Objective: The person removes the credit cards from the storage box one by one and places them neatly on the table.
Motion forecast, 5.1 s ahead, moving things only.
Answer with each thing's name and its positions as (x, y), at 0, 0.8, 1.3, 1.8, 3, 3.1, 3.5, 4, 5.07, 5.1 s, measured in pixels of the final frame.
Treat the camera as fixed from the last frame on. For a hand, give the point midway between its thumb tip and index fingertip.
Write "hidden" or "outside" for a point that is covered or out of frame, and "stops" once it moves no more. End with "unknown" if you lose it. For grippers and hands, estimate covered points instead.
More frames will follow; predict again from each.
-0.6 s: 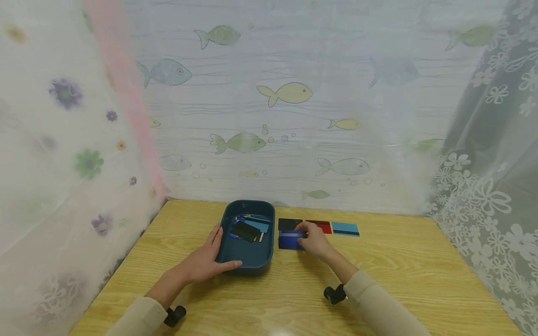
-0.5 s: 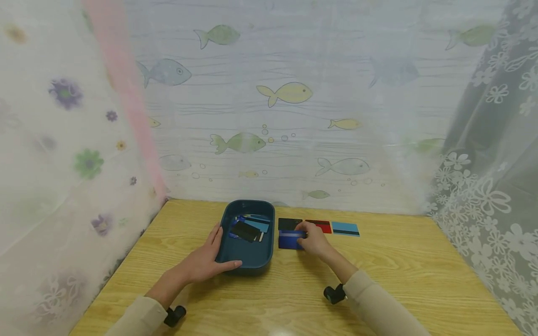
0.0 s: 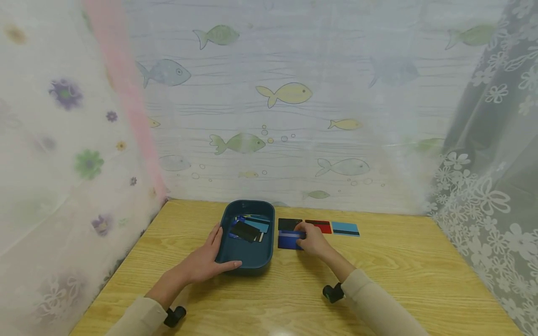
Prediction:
right hand: (293, 237) (292, 237) (292, 236) (292, 237) (290, 236) (290, 236) (291, 236) (290, 235) (249, 239) (248, 240)

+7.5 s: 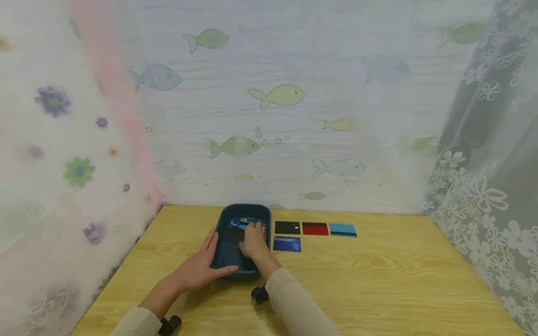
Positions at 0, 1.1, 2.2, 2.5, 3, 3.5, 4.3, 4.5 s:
black credit card: (238, 235) (235, 234) (238, 234) (242, 234) (245, 235) (253, 234) (271, 232) (276, 231)
right hand: (243, 233) (240, 227) (242, 226) (244, 227) (249, 228) (257, 228) (275, 227) (279, 226)

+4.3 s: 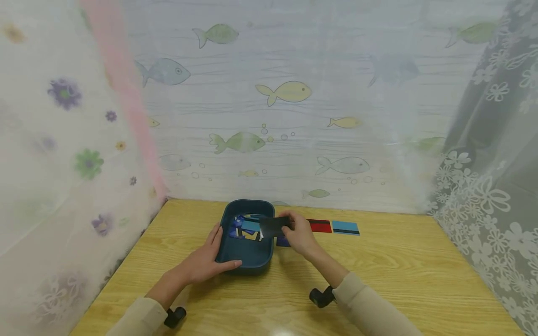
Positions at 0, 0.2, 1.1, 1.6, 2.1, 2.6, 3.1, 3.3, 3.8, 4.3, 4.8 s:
black credit card: (275, 227) (280, 227) (307, 231) (318, 236) (323, 239) stops
right hand: (278, 222) (283, 222) (311, 227) (321, 231) (326, 235) (324, 236) stops

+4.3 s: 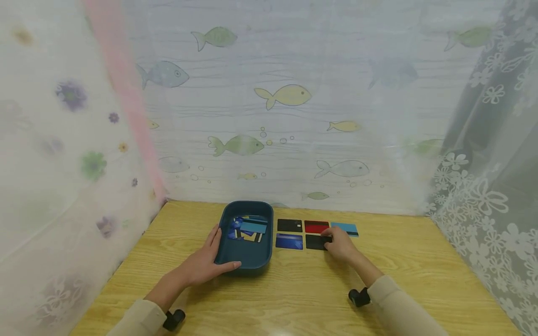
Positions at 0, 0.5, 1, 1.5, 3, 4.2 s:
right hand: (320, 240) (319, 238) (318, 236) (308, 231) (261, 226) (236, 225)

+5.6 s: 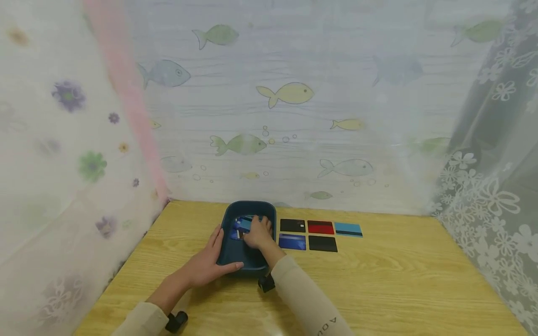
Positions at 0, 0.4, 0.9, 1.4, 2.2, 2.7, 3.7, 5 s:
light blue striped credit card: (249, 224) (246, 226) (246, 227) (244, 227) (243, 237) (245, 233) (261, 240) (285, 241)
right hand: (248, 224) (248, 230) (247, 232) (248, 226) (247, 227) (249, 226) (265, 231) (288, 231)

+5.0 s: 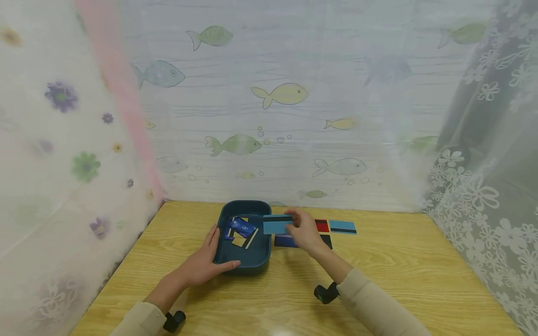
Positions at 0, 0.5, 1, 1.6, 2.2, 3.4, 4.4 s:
light blue striped credit card: (278, 224) (289, 226) (300, 229) (319, 235) (341, 239) (348, 241) (346, 241)
right hand: (282, 219) (293, 221) (305, 225) (324, 230) (345, 234) (349, 237) (349, 238)

